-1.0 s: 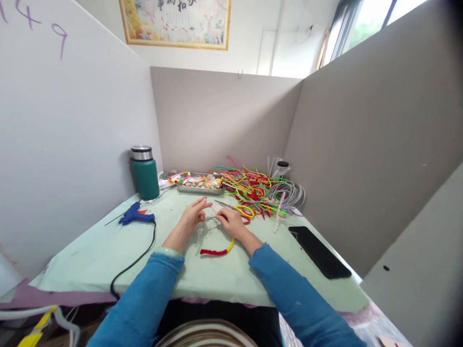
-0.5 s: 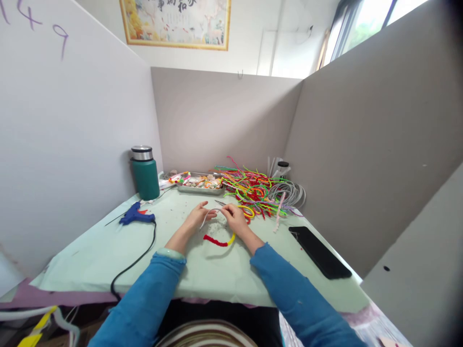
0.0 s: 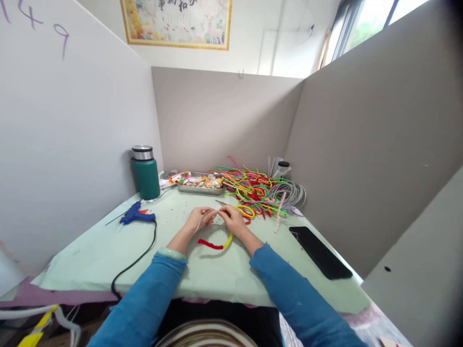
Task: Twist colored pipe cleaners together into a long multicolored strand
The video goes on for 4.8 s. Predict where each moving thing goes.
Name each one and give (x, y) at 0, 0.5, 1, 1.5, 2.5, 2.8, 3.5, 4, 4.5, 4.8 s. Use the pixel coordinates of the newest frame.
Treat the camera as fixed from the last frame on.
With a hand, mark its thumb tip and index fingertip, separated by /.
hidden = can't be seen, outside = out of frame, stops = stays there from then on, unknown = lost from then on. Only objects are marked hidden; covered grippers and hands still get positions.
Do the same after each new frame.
multicolored pipe cleaner strand: (226, 246) (220, 244) (224, 247) (223, 244) (215, 245) (216, 245) (218, 220) (218, 217) (201, 211) (194, 209)
left hand: (218, 212)/(216, 217) (217, 211)/(214, 218) (218, 216)/(217, 219) (220, 215)/(219, 218) (217, 207)/(218, 222) (216, 210)/(217, 214) (211, 206)/(212, 203) (218, 222)/(222, 216) (222, 215)/(223, 222) (219, 217)/(219, 221)
right hand: (221, 212)/(220, 214) (219, 213)/(217, 213) (220, 215)/(218, 215) (222, 213)/(217, 213) (218, 217)/(217, 217) (220, 214)/(217, 216) (233, 207)/(231, 207) (225, 208)/(223, 209) (222, 210)/(221, 211) (219, 212)/(221, 214)

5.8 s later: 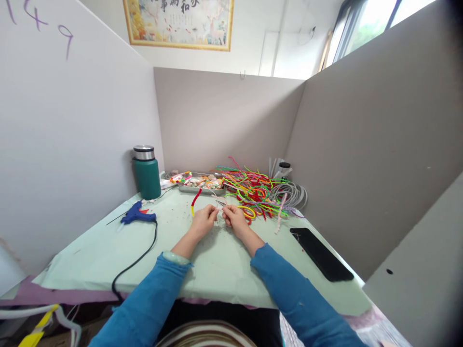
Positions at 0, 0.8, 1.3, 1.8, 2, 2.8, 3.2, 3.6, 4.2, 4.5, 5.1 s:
multicolored pipe cleaner strand: (193, 206) (206, 204) (204, 201) (204, 210) (200, 211) (193, 209) (213, 201) (219, 207) (218, 205) (207, 204) (210, 209)
left hand: (217, 211)/(217, 215) (223, 216)/(221, 220) (221, 219)/(218, 222) (221, 221)/(220, 227) (220, 220)/(219, 226) (214, 209)/(213, 213) (215, 205)/(214, 208) (218, 210)/(216, 211) (215, 208)/(216, 207) (219, 214)/(221, 214) (222, 220)/(223, 216)
right hand: (223, 208)/(225, 212) (223, 209)/(224, 213) (226, 210)/(225, 207) (228, 206)/(224, 207) (226, 206)/(222, 210) (228, 205)/(224, 207) (224, 208)/(223, 214) (218, 214)/(219, 220) (228, 207)/(228, 201) (226, 207)/(222, 207) (225, 210)/(223, 214)

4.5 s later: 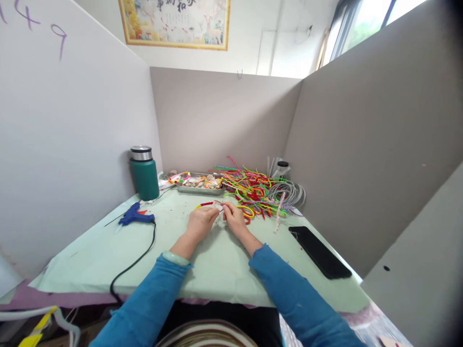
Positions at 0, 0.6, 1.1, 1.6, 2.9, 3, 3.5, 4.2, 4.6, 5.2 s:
multicolored pipe cleaner strand: (205, 204) (208, 209) (207, 209) (205, 208) (212, 204) (212, 205) (207, 206) (216, 211) (217, 211) (207, 205)
left hand: (218, 214)/(220, 214) (220, 220)/(222, 216) (219, 220)/(218, 226) (220, 220)/(220, 221) (213, 210)/(213, 211) (213, 212)/(213, 213) (213, 215)/(215, 216) (213, 213)/(213, 210) (215, 217)/(215, 217) (218, 217)/(216, 219)
right hand: (225, 206)/(221, 207) (224, 210)/(222, 214) (220, 212)/(217, 215) (221, 211)/(221, 212) (222, 211)/(220, 211) (226, 210)/(224, 206) (225, 210)/(220, 206) (221, 211)/(218, 216) (220, 213)/(219, 217) (223, 211)/(220, 213)

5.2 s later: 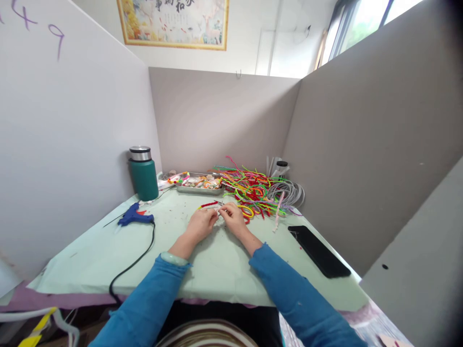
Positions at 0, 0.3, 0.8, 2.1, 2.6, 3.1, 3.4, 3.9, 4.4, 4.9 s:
multicolored pipe cleaner strand: (206, 205) (201, 201) (200, 205) (213, 203) (215, 206) (214, 206) (217, 211) (218, 209) (216, 207) (212, 203)
right hand: (222, 211)/(219, 213) (221, 212)/(218, 214) (225, 209)/(222, 211) (218, 218)/(217, 222) (217, 218)/(217, 223) (224, 207)/(221, 207) (221, 208)/(220, 217) (221, 208)/(217, 210) stops

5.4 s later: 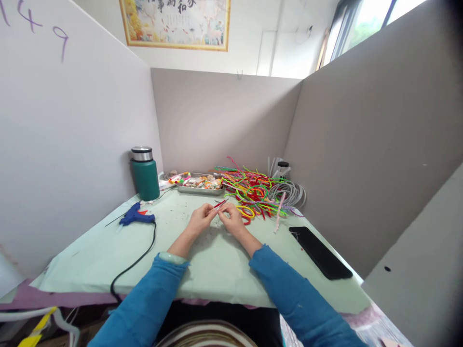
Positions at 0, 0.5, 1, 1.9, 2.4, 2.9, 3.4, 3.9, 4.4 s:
multicolored pipe cleaner strand: (217, 205) (215, 206) (217, 211) (218, 207) (207, 207) (211, 201) (213, 203) (213, 209) (205, 207)
right hand: (220, 211)/(220, 214) (224, 207)/(224, 202) (222, 208)/(220, 215) (222, 210)/(222, 213) (220, 213)/(219, 214) (223, 212)/(222, 213) (218, 212)/(219, 211) (222, 209)/(220, 213) (220, 209)/(220, 217)

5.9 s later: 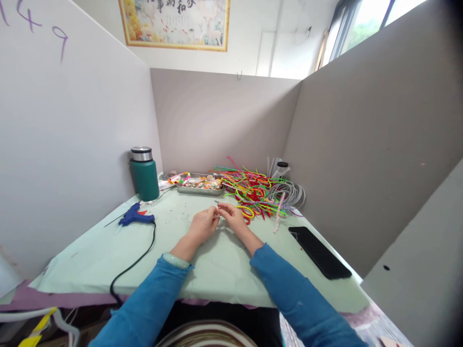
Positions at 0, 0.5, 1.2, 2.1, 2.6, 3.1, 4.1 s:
multicolored pipe cleaner strand: (217, 209) (211, 208) (211, 201) (215, 205) (216, 205) (216, 208) (217, 211)
left hand: (218, 217)/(218, 215) (219, 217)/(218, 218) (214, 211)/(214, 215) (215, 212)/(214, 212) (213, 208)/(212, 210) (215, 215)/(216, 214) (218, 219)/(217, 215)
right hand: (220, 210)/(218, 206) (221, 210)/(224, 198) (218, 212)/(220, 206) (217, 214)/(216, 216) (218, 213)/(218, 218) (224, 208)/(220, 209) (219, 211)/(218, 216)

